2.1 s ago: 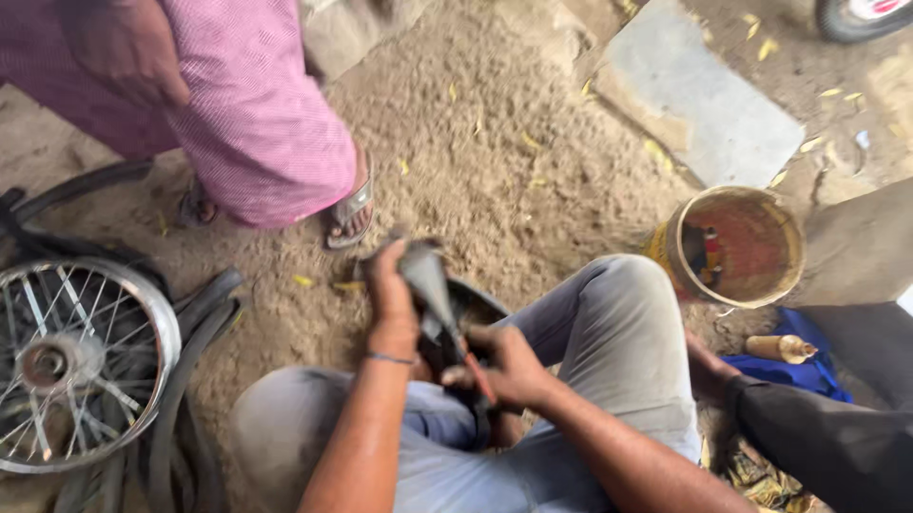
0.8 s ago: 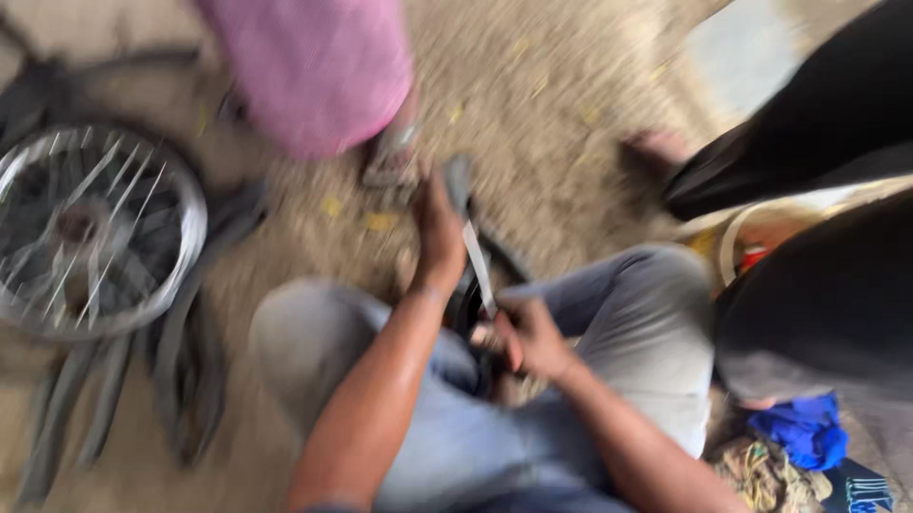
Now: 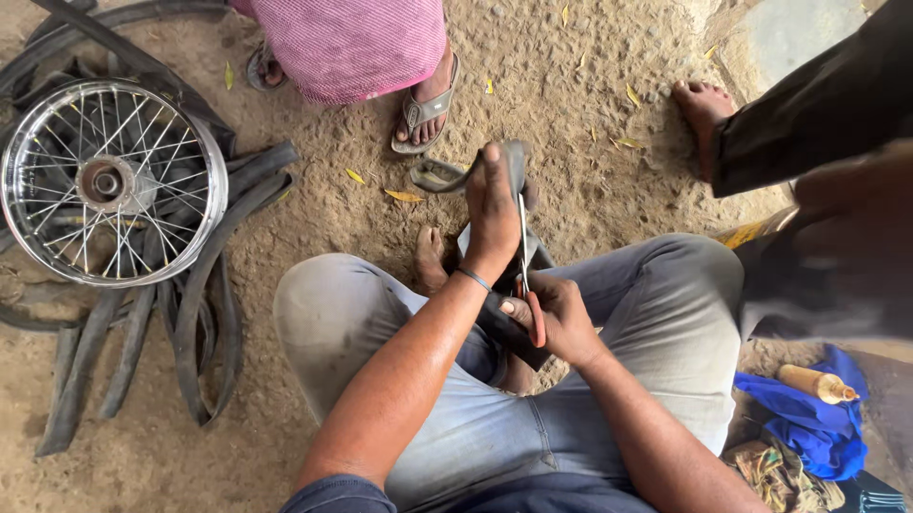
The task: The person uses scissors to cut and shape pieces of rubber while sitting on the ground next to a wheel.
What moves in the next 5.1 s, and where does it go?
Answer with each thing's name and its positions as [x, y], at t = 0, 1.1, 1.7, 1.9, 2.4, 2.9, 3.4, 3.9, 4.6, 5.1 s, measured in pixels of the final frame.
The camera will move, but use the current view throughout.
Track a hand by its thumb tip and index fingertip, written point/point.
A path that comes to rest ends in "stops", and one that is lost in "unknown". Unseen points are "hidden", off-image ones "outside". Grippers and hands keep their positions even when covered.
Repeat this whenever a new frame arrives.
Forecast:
grey-black rubber inner tube piece: [521, 235] [511, 226] [512, 242] [514, 249] [498, 249] [503, 247] [498, 253] [510, 235] [515, 248] [500, 248]
left hand: [490, 152]/[533, 152] [510, 157]/[521, 148] [485, 143]/[529, 161] [488, 147]/[539, 168] [515, 162]/[559, 182] [514, 166]/[561, 182] [520, 171]/[562, 185] [503, 146]/[523, 136] [481, 138]/[532, 141] [499, 149]/[537, 149]
right hand: [501, 302]/[513, 293] [505, 307]/[525, 310] [501, 319]/[522, 304] [502, 315]/[518, 300] [505, 312]/[516, 303] [512, 308]/[524, 302] [516, 297]/[525, 304] [505, 302]/[524, 311] [503, 316]/[516, 310] [513, 314]/[516, 310]

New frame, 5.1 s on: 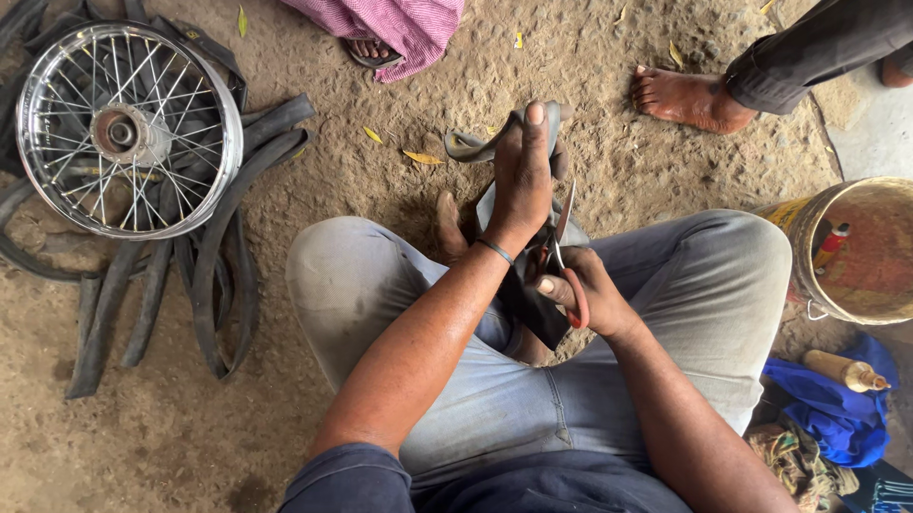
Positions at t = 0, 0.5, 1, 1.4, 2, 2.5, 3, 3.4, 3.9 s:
red-handled scissors: [558, 258] [557, 253] [563, 247] [563, 244] [547, 250] [545, 255] [553, 250] [553, 248] [570, 239]
grey-black rubber inner tube piece: [521, 217] [524, 215] [526, 212] [523, 221] [533, 201] [533, 210] [525, 214] stops
left hand: [525, 108]/[564, 110] [542, 119]/[579, 124] [547, 122]/[589, 125] [554, 133]/[597, 134] [529, 111]/[539, 93] [521, 99]/[543, 91] [514, 108]/[552, 122] [527, 122]/[561, 134] [551, 135]/[572, 139]
right hand: [532, 287]/[534, 283] [536, 275]/[543, 278] [540, 268]/[542, 276] [543, 262]/[547, 270] [523, 278]/[548, 283] [520, 285]/[535, 281] [525, 277]/[538, 276] [532, 268]/[542, 278] [540, 267]/[546, 273]

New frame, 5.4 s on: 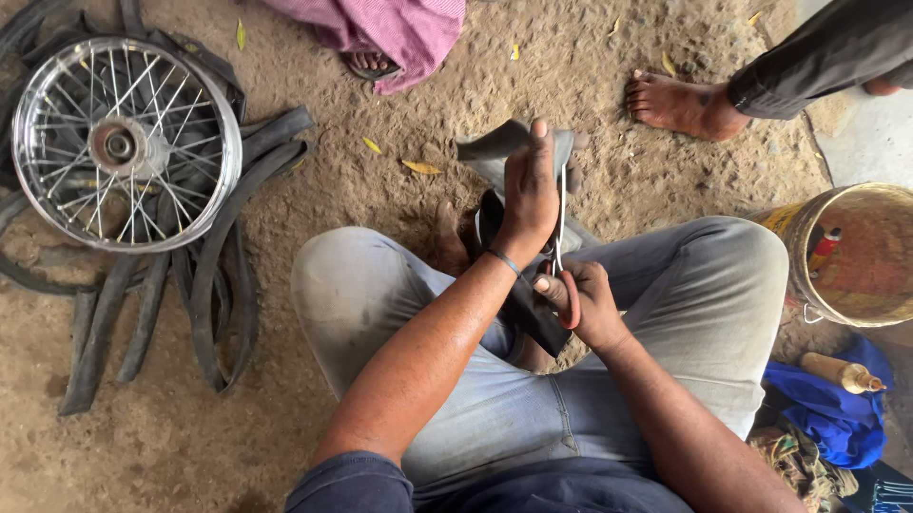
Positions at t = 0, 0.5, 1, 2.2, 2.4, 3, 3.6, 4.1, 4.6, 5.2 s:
grey-black rubber inner tube piece: [522, 217] [528, 213] [527, 225] [537, 227] [532, 221] [534, 223] [526, 211] [532, 219] stops
left hand: [540, 129]/[589, 147] [549, 136]/[592, 153] [540, 127]/[575, 149] [527, 120]/[578, 120] [526, 125]/[576, 128] [536, 133]/[585, 133] [523, 106]/[542, 94] [515, 117]/[567, 119] [514, 123]/[566, 127] [519, 127]/[569, 136]
right hand: [536, 277]/[547, 283] [540, 275]/[542, 278] [536, 273]/[537, 286] [527, 286]/[543, 286] [527, 286]/[539, 284] [533, 278]/[547, 281] [522, 290]/[530, 297] [525, 294]/[534, 295] [527, 289]/[536, 286] [532, 280]/[541, 285]

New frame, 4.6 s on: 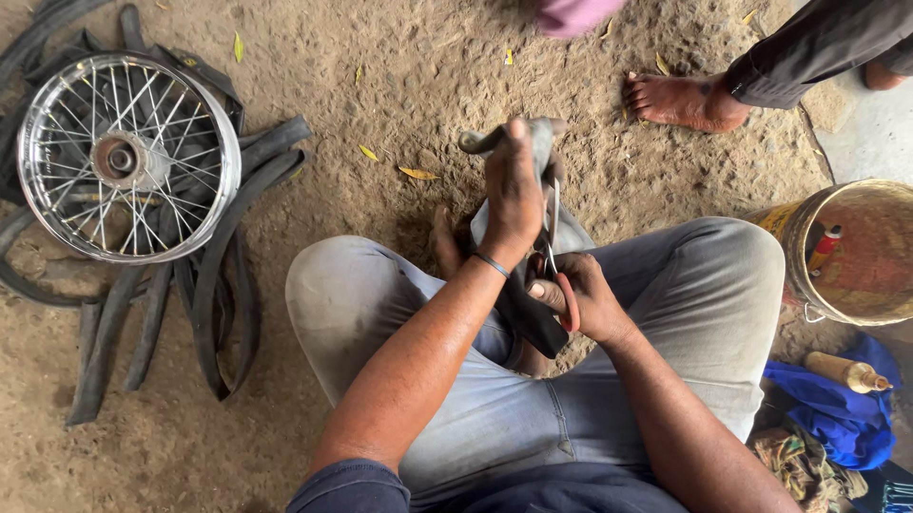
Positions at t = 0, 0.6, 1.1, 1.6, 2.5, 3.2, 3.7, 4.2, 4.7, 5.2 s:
left hand: [505, 128]/[559, 129] [510, 131]/[563, 138] [524, 140]/[574, 149] [519, 128]/[548, 151] [508, 122]/[560, 130] [511, 127]/[563, 136] [526, 139]/[575, 148] [516, 123]/[538, 139] [496, 110]/[537, 114] [508, 122]/[554, 130]
right hand: [525, 292]/[535, 289] [531, 283]/[540, 287] [538, 273]/[538, 285] [522, 282]/[542, 295] [527, 294]/[531, 294] [525, 295]/[535, 293] [536, 282]/[543, 292] [522, 285]/[542, 291] [519, 300]/[533, 300] [522, 296]/[546, 299]

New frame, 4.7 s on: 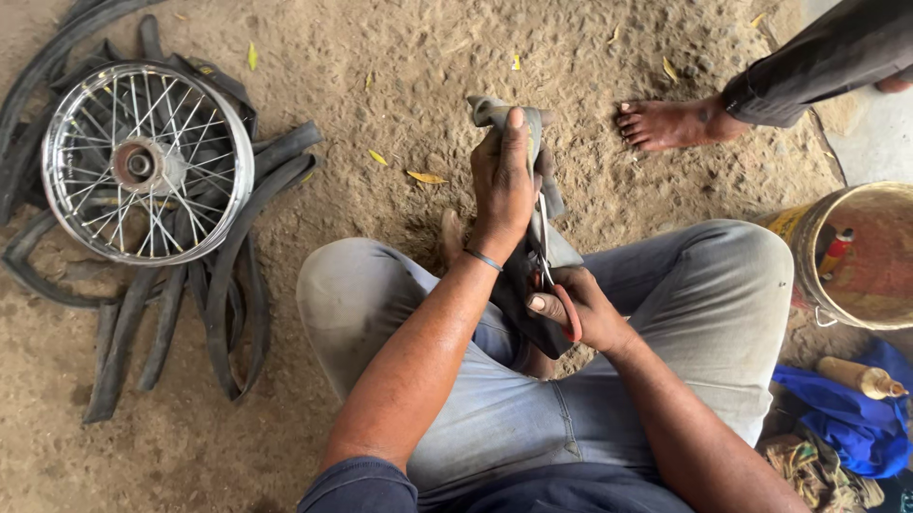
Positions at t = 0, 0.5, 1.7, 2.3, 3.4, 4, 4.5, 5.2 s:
grey-black rubber inner tube piece: [531, 228] [536, 236] [543, 229] [520, 185] [529, 223] [528, 237] [532, 234] [528, 225]
left hand: [508, 114]/[548, 118] [520, 126]/[565, 134] [547, 138]/[570, 165] [489, 111]/[508, 80] [500, 112]/[523, 81] [521, 119]/[544, 107] [529, 122]/[562, 103] [521, 114]/[546, 103]
right hand: [527, 303]/[541, 303] [530, 299]/[553, 302] [533, 282]/[547, 298] [528, 302]/[539, 299] [530, 302]/[542, 300] [533, 298]/[535, 300] [536, 298]/[542, 295] [528, 307]/[525, 297]

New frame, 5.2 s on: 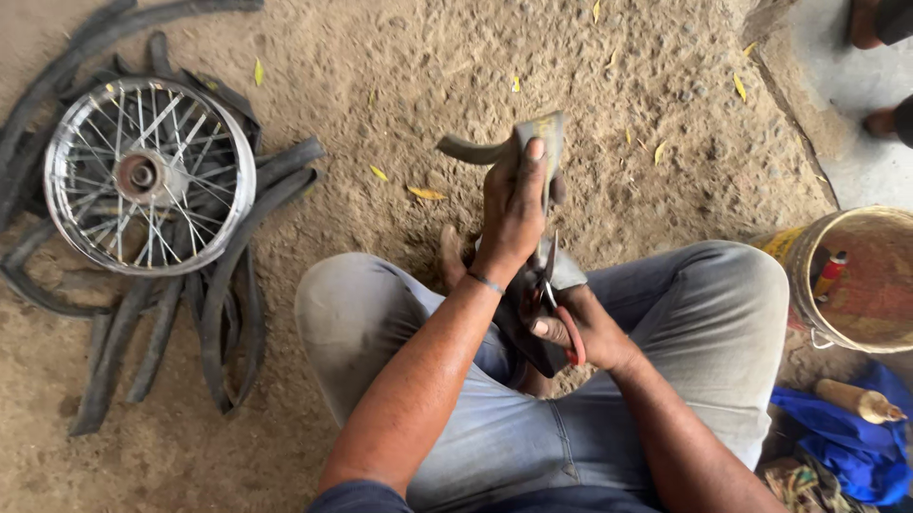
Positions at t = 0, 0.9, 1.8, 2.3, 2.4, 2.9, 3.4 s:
red-handled scissors: [549, 292] [564, 279] [574, 274] [550, 295] [555, 294] [560, 291] [560, 283]
left hand: [532, 143]/[556, 132] [531, 158]/[561, 174] [555, 175]/[576, 173] [537, 148]/[549, 141] [538, 145]/[552, 149] [529, 153]/[565, 161] [535, 163]/[571, 172]
right hand: [534, 330]/[531, 319] [538, 314]/[550, 317] [547, 301]/[550, 305] [530, 321]/[547, 318] [531, 321]/[543, 313] [534, 317]/[553, 319] [538, 314]/[543, 303]

